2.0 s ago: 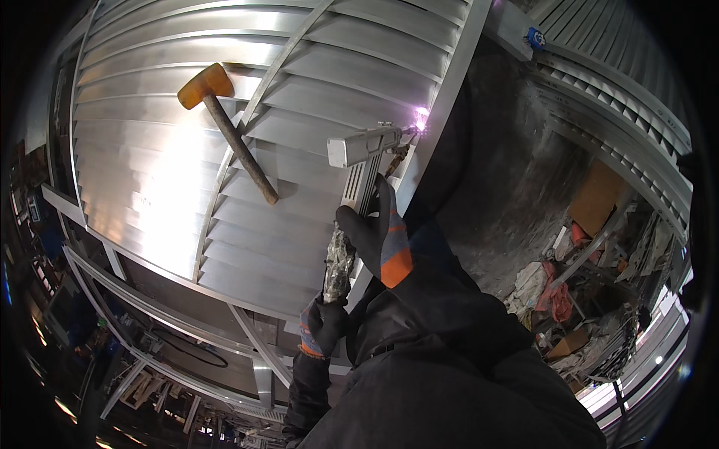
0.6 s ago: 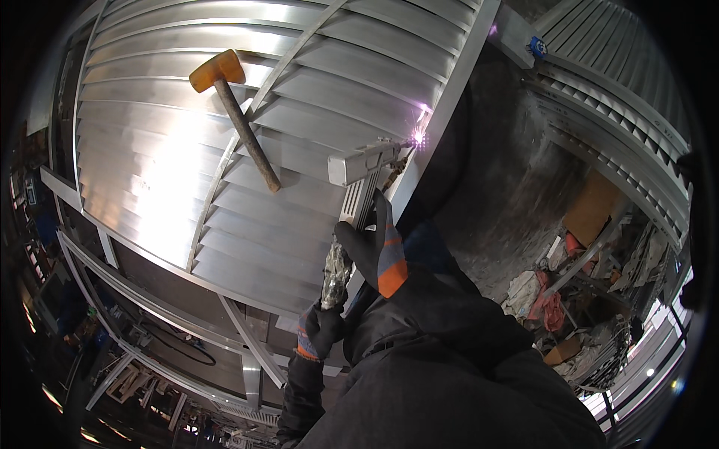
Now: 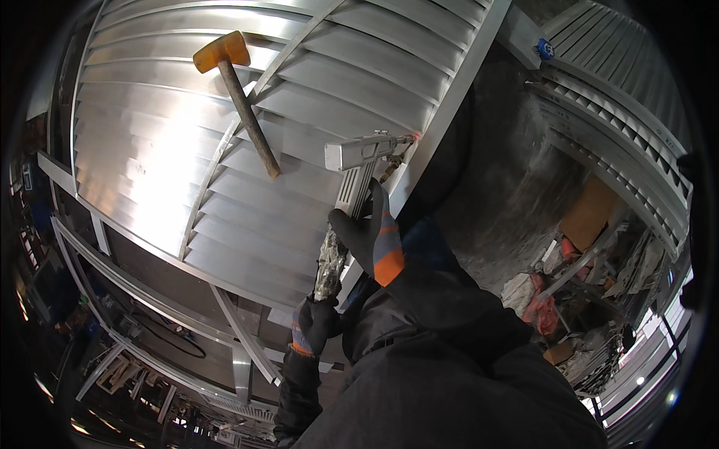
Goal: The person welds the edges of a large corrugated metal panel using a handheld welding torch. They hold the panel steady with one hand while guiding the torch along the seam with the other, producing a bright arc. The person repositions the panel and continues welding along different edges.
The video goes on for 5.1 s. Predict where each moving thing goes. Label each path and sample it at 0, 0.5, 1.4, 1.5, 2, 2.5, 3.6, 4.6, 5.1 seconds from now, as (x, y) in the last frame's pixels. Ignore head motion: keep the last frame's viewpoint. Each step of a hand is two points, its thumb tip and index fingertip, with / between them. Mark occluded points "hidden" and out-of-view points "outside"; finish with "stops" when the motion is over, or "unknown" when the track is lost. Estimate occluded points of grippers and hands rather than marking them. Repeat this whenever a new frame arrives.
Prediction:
silver handheld welding torch: (354, 189) (359, 184) (356, 194) (355, 196) (352, 204) (350, 213) stops
left hand: (328, 303)/(331, 300) (331, 299)/(336, 298) (332, 305)/(337, 304) (330, 306)/(336, 305) (327, 309)/(333, 312) (327, 315)/(334, 315) (336, 320)/(338, 322) stops
right hand: (332, 216)/(356, 185) (340, 210)/(366, 179) (335, 221)/(362, 188) (334, 224)/(362, 190) (331, 233)/(358, 199) (330, 242)/(354, 209) (333, 244)/(348, 223) (334, 239)/(351, 214) (337, 239)/(354, 217)

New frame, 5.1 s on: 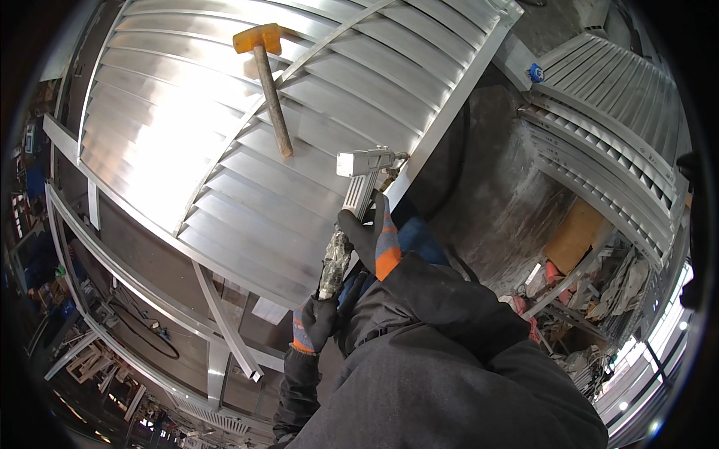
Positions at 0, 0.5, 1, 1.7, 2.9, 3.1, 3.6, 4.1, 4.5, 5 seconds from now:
silver handheld welding torch: (358, 194) (358, 195) (355, 200) (354, 205) (349, 343) (348, 342) (371, 387) (412, 397) (395, 364) (377, 358)
loose aluminum bar: (224, 323) (224, 323) (224, 323) (224, 323) (224, 323) (224, 323) (224, 323) (224, 348) (216, 355) (242, 304)
left hand: (331, 302)/(333, 306) (331, 302)/(333, 307) (328, 307)/(330, 308) (410, 321)/(389, 294) (436, 364)/(415, 356) (407, 424)/(393, 420) outside (272, 350)/(259, 343) (255, 366)/(252, 359) (258, 288)/(245, 270)
right hand: (343, 214)/(359, 198) (342, 216)/(358, 199) (338, 222)/(355, 203) (361, 216)/(357, 191) (356, 345)/(356, 338) (358, 344)/(359, 342) (376, 388)/(367, 380) (415, 401)/(401, 389) (396, 375)/(388, 365) (372, 372)/(367, 356)

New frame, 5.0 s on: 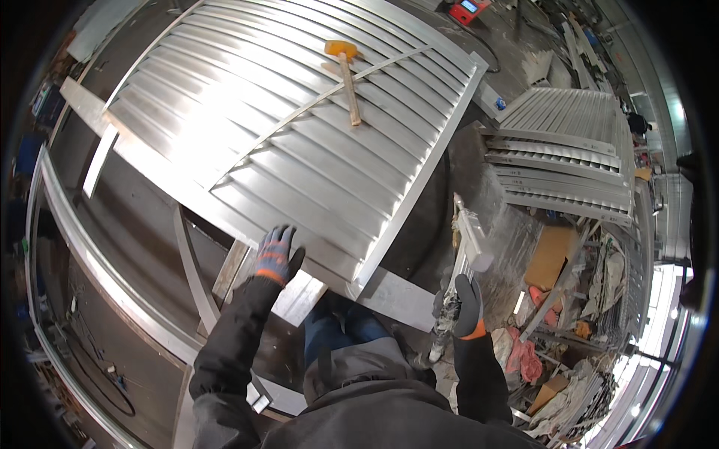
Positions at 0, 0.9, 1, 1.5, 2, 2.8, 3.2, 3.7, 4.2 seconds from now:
silver handheld welding torch: (464, 258) (405, 154) (401, 156) (402, 154) (403, 152) (400, 155) (399, 157) (397, 160) (396, 163)
left hand: (302, 250)/(292, 229) (312, 125)/(311, 111) stops
right hand: (464, 275)/(450, 270) (400, 157)/(405, 155) (394, 157)/(403, 156) (393, 153)/(404, 155) (396, 152)/(406, 155) (393, 154)/(404, 158) (391, 158)/(404, 161) (392, 162)/(401, 164) (391, 165)/(401, 167)

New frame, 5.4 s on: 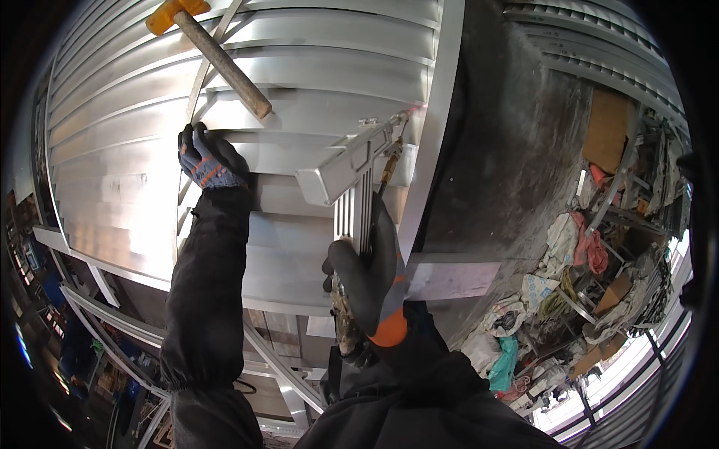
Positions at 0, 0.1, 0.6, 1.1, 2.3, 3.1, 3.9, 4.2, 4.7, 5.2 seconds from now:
silver handheld welding torch: (353, 212) (358, 206) (365, 195) (363, 195) (360, 221) (360, 236) (360, 252) (354, 268) (359, 251) (367, 248)
right hand: (336, 246)/(369, 193) (343, 238)/(373, 187) (349, 222)/(379, 179) (348, 223)/(376, 182) (344, 247)/(375, 203) (344, 267)/(375, 218) (347, 285)/(375, 234) (345, 299)/(369, 249) (350, 281)/(367, 236) (361, 280)/(375, 235)

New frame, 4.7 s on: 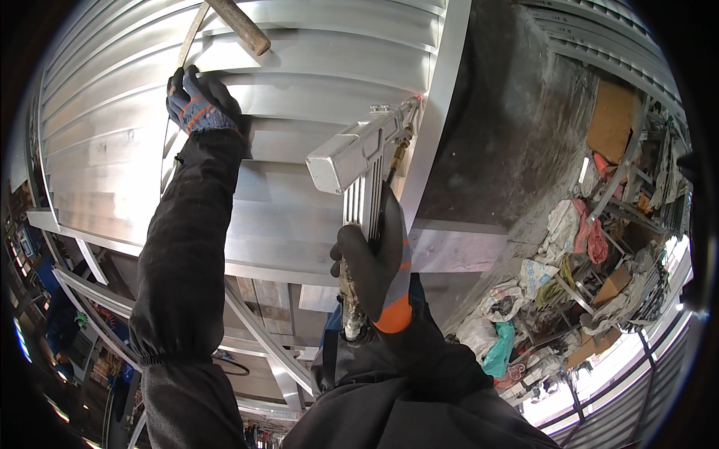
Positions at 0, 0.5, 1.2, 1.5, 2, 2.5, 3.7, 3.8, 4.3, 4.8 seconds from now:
silver handheld welding torch: (362, 199) (371, 194) (367, 206) (366, 213) (364, 222) (362, 232) (361, 263) (354, 266) (357, 243) (361, 236)
left hand: (209, 78)/(194, 66) (208, 78)/(194, 67) (213, 79)/(195, 66) (211, 78)/(193, 66) (213, 78)/(195, 64) (216, 74)/(196, 64) (217, 73)/(195, 63) (217, 73)/(194, 64) (220, 69)/(195, 63) (221, 69)/(192, 59)
right hand: (351, 233)/(371, 183) (364, 231)/(380, 181) (358, 242)/(377, 190) (358, 246)/(378, 196) (357, 254)/(376, 205) (355, 264)/(376, 214) (348, 297)/(370, 240) (344, 297)/(367, 242) (349, 273)/(369, 226) (348, 269)/(372, 228)

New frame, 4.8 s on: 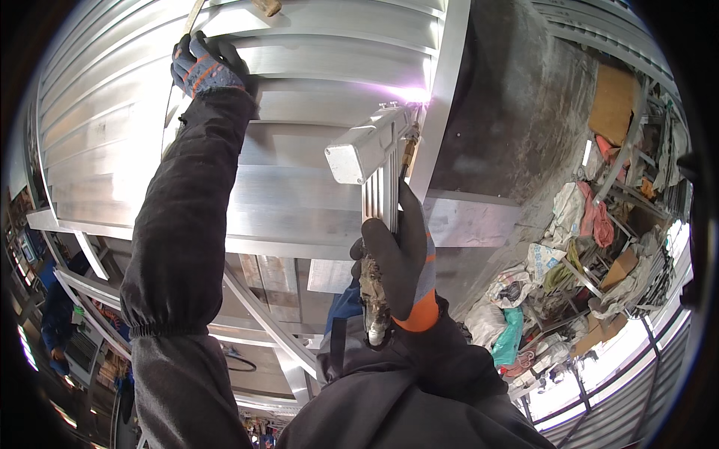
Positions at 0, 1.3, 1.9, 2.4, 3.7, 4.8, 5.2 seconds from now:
silver handheld welding torch: (380, 191) (373, 204) (370, 219) (370, 230) (364, 236) (362, 240) (361, 249)
right hand: (367, 225)/(389, 185) (361, 239)/(381, 199) (362, 251)/(381, 206) (362, 265)/(380, 220) (358, 267)/(373, 224) (350, 271)/(373, 231) (353, 280)/(372, 238)

